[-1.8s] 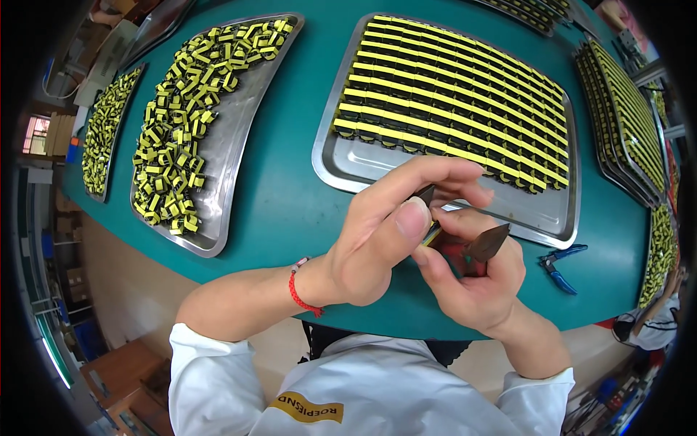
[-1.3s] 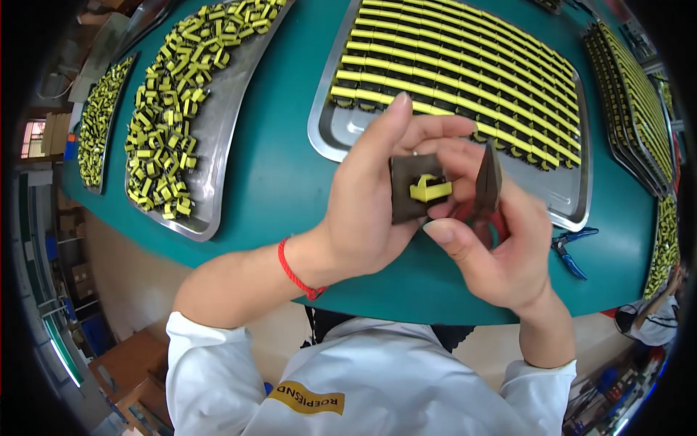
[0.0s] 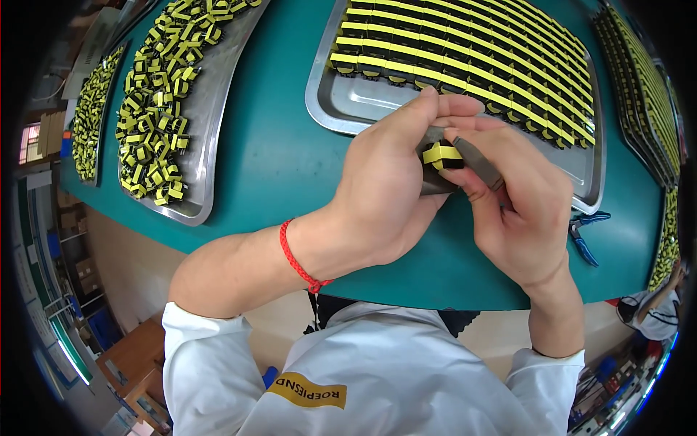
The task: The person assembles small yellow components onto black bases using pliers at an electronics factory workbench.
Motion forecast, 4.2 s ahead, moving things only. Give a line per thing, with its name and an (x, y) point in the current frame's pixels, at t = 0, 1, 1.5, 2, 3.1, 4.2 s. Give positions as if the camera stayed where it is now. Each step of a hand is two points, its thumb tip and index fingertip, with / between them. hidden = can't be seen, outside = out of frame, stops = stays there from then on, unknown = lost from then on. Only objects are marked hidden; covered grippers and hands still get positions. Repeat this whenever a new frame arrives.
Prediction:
red-handled pliers: (490, 178) (498, 190) (495, 178) (486, 186) (528, 263) (498, 217)
black square base plate: (435, 169) (434, 171) (434, 169) (434, 174) (441, 152) (441, 125)
small yellow and black component: (442, 155) (442, 161) (445, 159) (435, 165) (494, 154) (472, 125)
left hand: (422, 92)/(474, 112) (422, 89)/(474, 111) (425, 94)/(473, 116) (427, 93)/(470, 112) (496, 196)/(507, 126) (469, 146)/(482, 80)
right hand: (462, 168)/(459, 139) (463, 185)/(455, 142) (462, 176)/(462, 143) (466, 181)/(460, 155) (485, 208)/(514, 179) (495, 278)/(466, 245)

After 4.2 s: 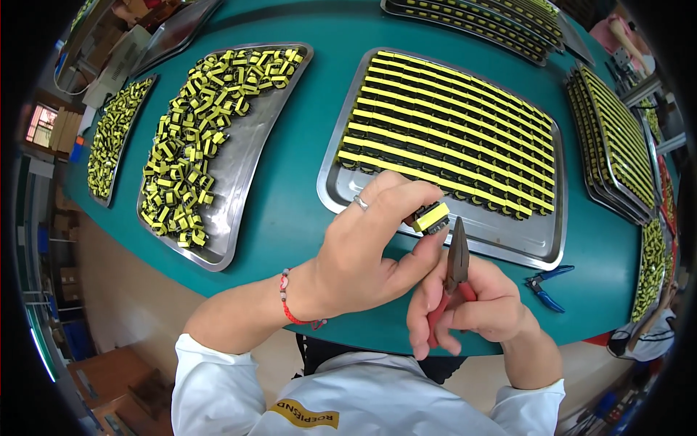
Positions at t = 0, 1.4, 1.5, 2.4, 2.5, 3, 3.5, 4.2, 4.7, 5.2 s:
red-handled pliers: (454, 278) (437, 279) (437, 279) (483, 266) (481, 265) (431, 255) (478, 210) (657, 290) (668, 233) (669, 196)
black square base plate: (412, 218) hidden hidden (387, 243) (384, 244) (379, 234) (368, 228) hidden hidden hidden
small yellow and black component: (432, 217) (436, 240) (436, 241) (433, 233) (430, 234) (409, 227) (466, 183) (657, 271) (666, 219) hidden
left hand: (432, 230)/(439, 188) (408, 237)/(451, 219) (407, 238)/(450, 220) (444, 256)/(440, 209) (441, 258)/(437, 211) (412, 233)/(417, 204) (399, 215)/(399, 219) (421, 314)/(409, 317) (348, 334)/(356, 307) (382, 353)/(370, 326)
right hand: (453, 322)/(428, 298) (442, 306)/(415, 297) (442, 305)/(416, 297) (431, 263)/(458, 236) (428, 261)/(454, 234) (408, 246)/(438, 224) (456, 200)/(479, 171) (663, 273)/(659, 266) (667, 220)/(664, 224) (665, 184)/(664, 188)

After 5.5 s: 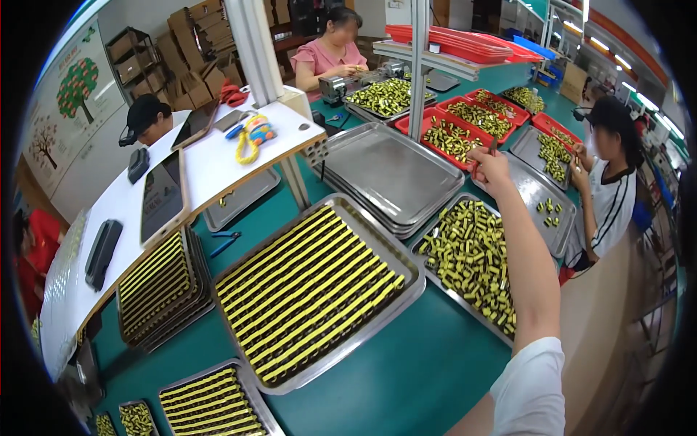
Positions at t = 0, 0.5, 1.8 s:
red-handled pliers: (490, 154) (450, 328) outside
right hand: (472, 153)/(474, 153) (441, 327)/(440, 319) outside

